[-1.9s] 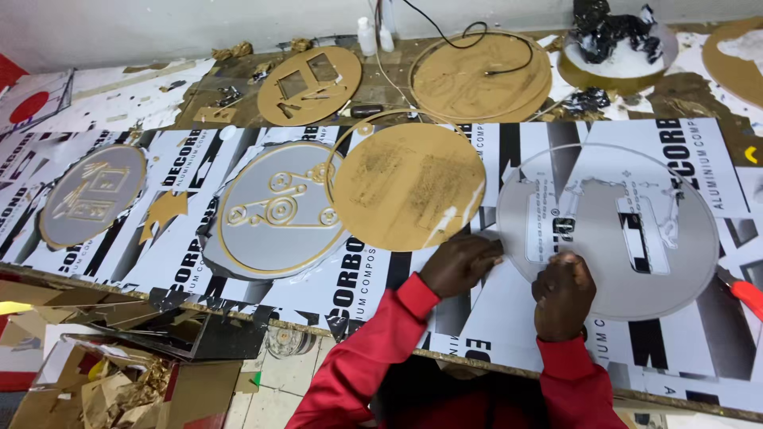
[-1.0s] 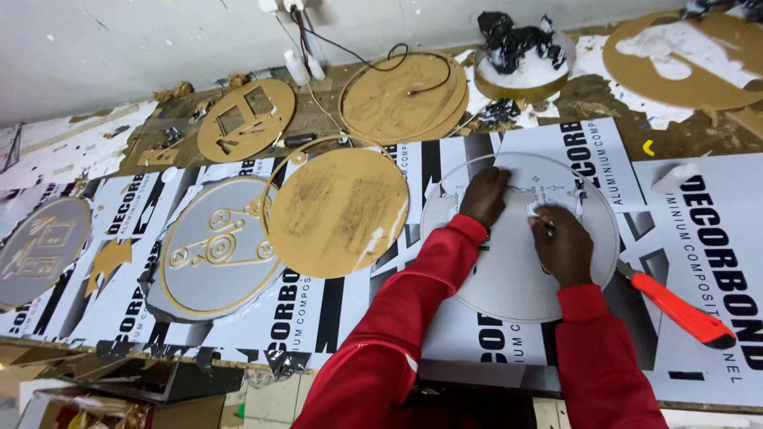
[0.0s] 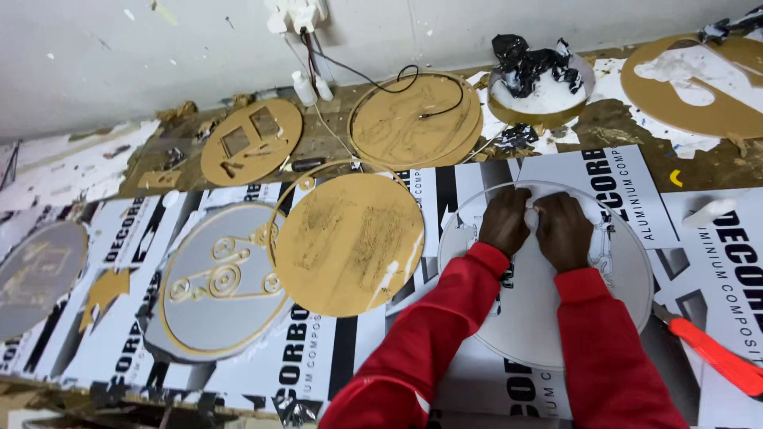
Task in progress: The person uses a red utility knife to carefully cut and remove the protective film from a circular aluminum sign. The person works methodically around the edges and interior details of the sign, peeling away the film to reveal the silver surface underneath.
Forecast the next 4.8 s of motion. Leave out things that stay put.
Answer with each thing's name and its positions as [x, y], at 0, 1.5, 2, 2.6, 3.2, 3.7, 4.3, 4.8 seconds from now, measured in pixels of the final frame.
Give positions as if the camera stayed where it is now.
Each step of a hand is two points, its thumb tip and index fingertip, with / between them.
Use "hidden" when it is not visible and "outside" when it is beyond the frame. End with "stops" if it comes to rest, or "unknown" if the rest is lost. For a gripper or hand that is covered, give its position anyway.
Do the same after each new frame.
crumpled black and white protective film: [532, 210] [533, 202] [533, 203] [523, 190] [535, 202] [535, 196] [508, 209] [513, 128]
left hand: [523, 214]/[529, 193] [522, 211]/[526, 199] [527, 206]/[530, 188] [515, 204]/[516, 175] [509, 207]/[513, 180] [514, 206]/[517, 183] [500, 207]/[506, 184] [481, 135]/[496, 82]
right hand: [540, 207]/[538, 205] [534, 206]/[536, 194] [545, 203]/[541, 193] [534, 200]/[527, 193] [566, 223]/[569, 219] [570, 194]/[559, 186] [487, 245]/[498, 235] [499, 236]/[502, 230]

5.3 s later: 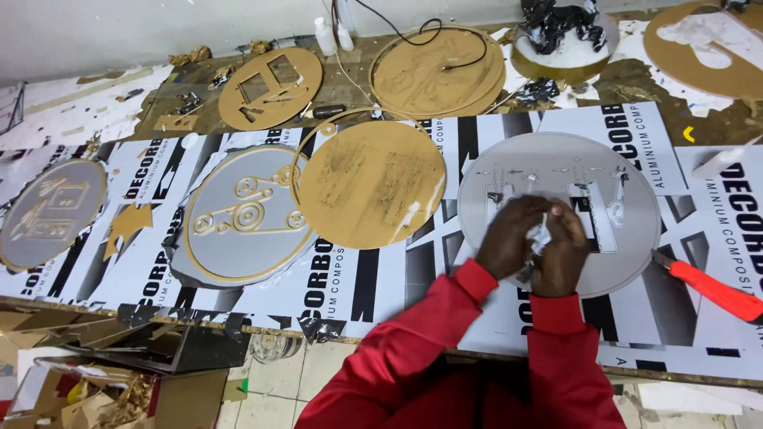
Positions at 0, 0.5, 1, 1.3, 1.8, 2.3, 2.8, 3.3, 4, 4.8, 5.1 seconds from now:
crumpled black and white protective film: [538, 236] [518, 246] [518, 236] [473, 260] [526, 252] [521, 251] [511, 233] [586, 232] [575, 241] [515, 239] [528, 237]
left hand: [538, 233]/[552, 215] [517, 261]/[528, 203] [494, 226]/[504, 209] [443, 198]/[461, 190] [496, 201]/[505, 182] [498, 210]/[498, 193] [499, 212]/[499, 198] [497, 194]/[504, 177] [502, 206]/[512, 186] [496, 219]/[491, 201] [495, 213]/[490, 199]
right hand: [555, 208]/[557, 199] [534, 215]/[550, 208] [503, 215]/[502, 207] [473, 248]/[459, 229] [519, 235]/[524, 230] [512, 239]/[516, 225] [501, 231]/[498, 238] [582, 215]/[576, 201] [568, 223]/[564, 218] [504, 239]/[502, 236] [526, 233]/[522, 220]

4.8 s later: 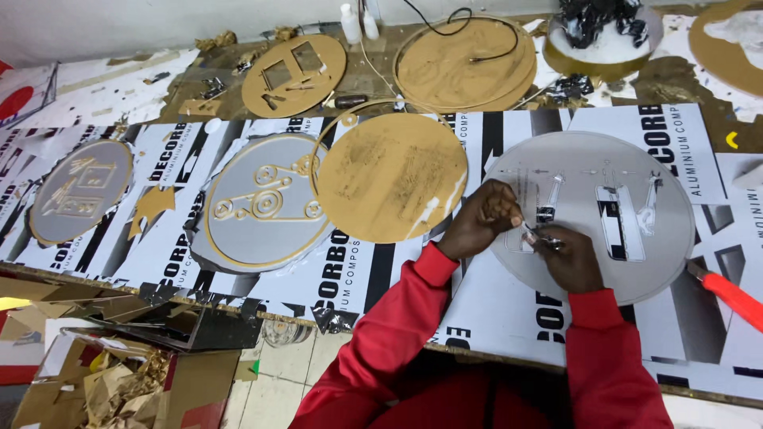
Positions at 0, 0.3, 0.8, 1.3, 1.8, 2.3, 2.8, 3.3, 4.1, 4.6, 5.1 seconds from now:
crumpled black and white protective film: [540, 240] [555, 238] [533, 250] [515, 248] [517, 250] [615, 197] [621, 201] [634, 205] [653, 227] [692, 251] outside
left hand: [522, 218]/[518, 200] [522, 212]/[517, 197] [532, 240]/[533, 224] [500, 229]/[513, 210] [493, 194]/[509, 193] [577, 227]/[576, 214] [575, 242]/[581, 226] [566, 241]/[568, 227] [566, 242]/[570, 226] [567, 241]/[570, 224] [589, 249]/[599, 241]
right hand: [529, 240]/[526, 236] [553, 235]/[549, 221] [537, 242]/[527, 235] [535, 232]/[533, 219] [499, 249]/[500, 234] [610, 193]/[619, 176] [616, 188]/[611, 192] [631, 190]/[624, 190] [644, 215]/[640, 216] [684, 232]/[681, 234] outside

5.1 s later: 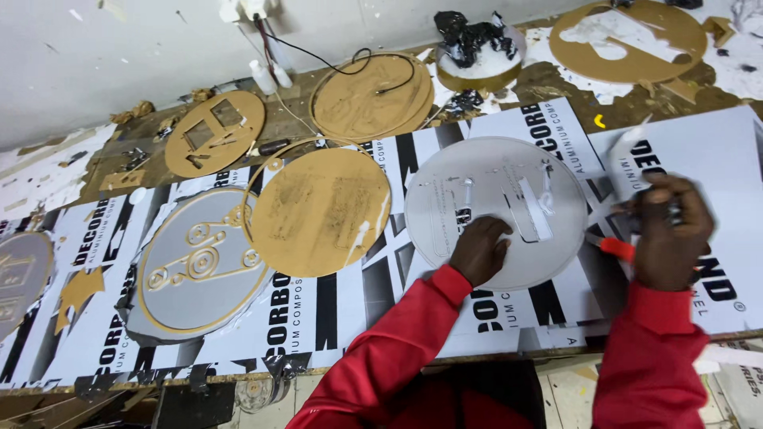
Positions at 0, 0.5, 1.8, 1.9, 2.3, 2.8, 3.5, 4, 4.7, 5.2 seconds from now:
crumpled black and white protective film: [662, 212] [589, 246] [588, 249] [589, 248] [588, 247] [584, 246] [582, 246] [587, 250] [583, 248] [580, 244]
left hand: [505, 241]/[511, 233] [513, 196]/[523, 180] [521, 192]/[543, 193] [513, 197]/[540, 191] [527, 191]/[546, 187] [531, 194]/[548, 187] [501, 165]/[514, 155] [535, 205]/[542, 184] [538, 237]/[555, 220] [538, 240]/[547, 221]
right hand: [657, 185]/[645, 180] [569, 242]/[570, 228] [570, 240]/[569, 234] [571, 239]/[569, 235] [570, 237]/[570, 234] [569, 236]/[567, 233] [573, 236]/[563, 230] [574, 237]/[569, 227] [567, 232]/[566, 223] [574, 227]/[567, 220]

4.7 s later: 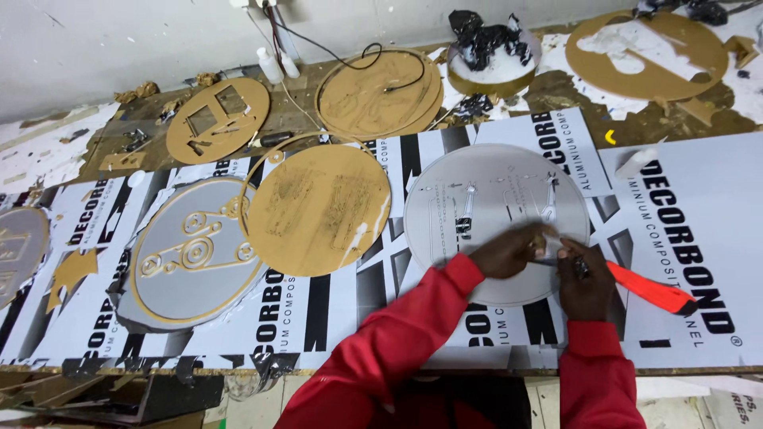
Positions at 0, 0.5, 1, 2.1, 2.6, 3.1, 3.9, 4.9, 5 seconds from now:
crumpled black and white protective film: [579, 267] [578, 263] [539, 269] [563, 181] [577, 182] [569, 186] [483, 192] [494, 226] [498, 228]
left hand: [535, 252]/[553, 236] [534, 257]/[545, 237] [534, 262]/[536, 240] [496, 238]/[492, 216] [494, 236]/[493, 216] [496, 237]/[494, 222] [451, 217]/[447, 195] [421, 193]/[422, 186] [414, 185]/[412, 177]
right hand: [564, 250]/[564, 240] [572, 245]/[566, 237] [537, 251]/[538, 241] [556, 178]/[550, 179] [555, 178]/[551, 178] [561, 186]/[553, 188] [471, 185]/[469, 185] [485, 198]/[478, 198] [484, 197]/[486, 183]

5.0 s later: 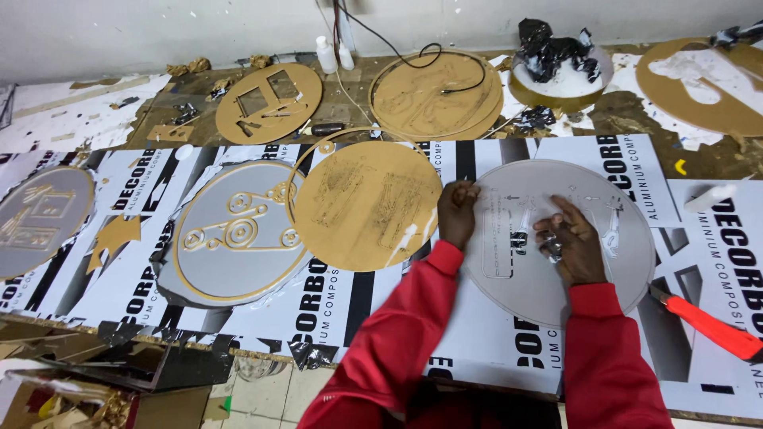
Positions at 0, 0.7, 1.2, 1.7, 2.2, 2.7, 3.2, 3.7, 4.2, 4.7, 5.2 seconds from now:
red utility knife: [712, 327] [712, 327] [712, 327] [723, 300] [725, 315] [725, 305] [721, 303] [727, 302] [728, 302] [719, 295] [721, 300]
crumpled black and white protective film: [551, 245] [527, 238] [643, 259] [761, 78] stops
left hand: [472, 191]/[471, 182] [474, 203]/[477, 196] [485, 211]/[485, 203] [542, 249]/[550, 244] [600, 259]/[623, 243] [601, 261]/[629, 248] [592, 265]/[631, 248] [601, 261]/[633, 246] [604, 261]/[631, 244] [597, 267]/[632, 255] [600, 265]/[631, 246]
right hand: [552, 213]/[552, 199] [520, 253]/[505, 224] [652, 267]/[649, 238] [686, 289]/[697, 268] [648, 300]/[636, 264] [650, 297]/[627, 264] [653, 298]/[629, 263] [650, 300]/[638, 260] [650, 296]/[631, 262] [645, 294]/[628, 258] [653, 300]/[636, 264]

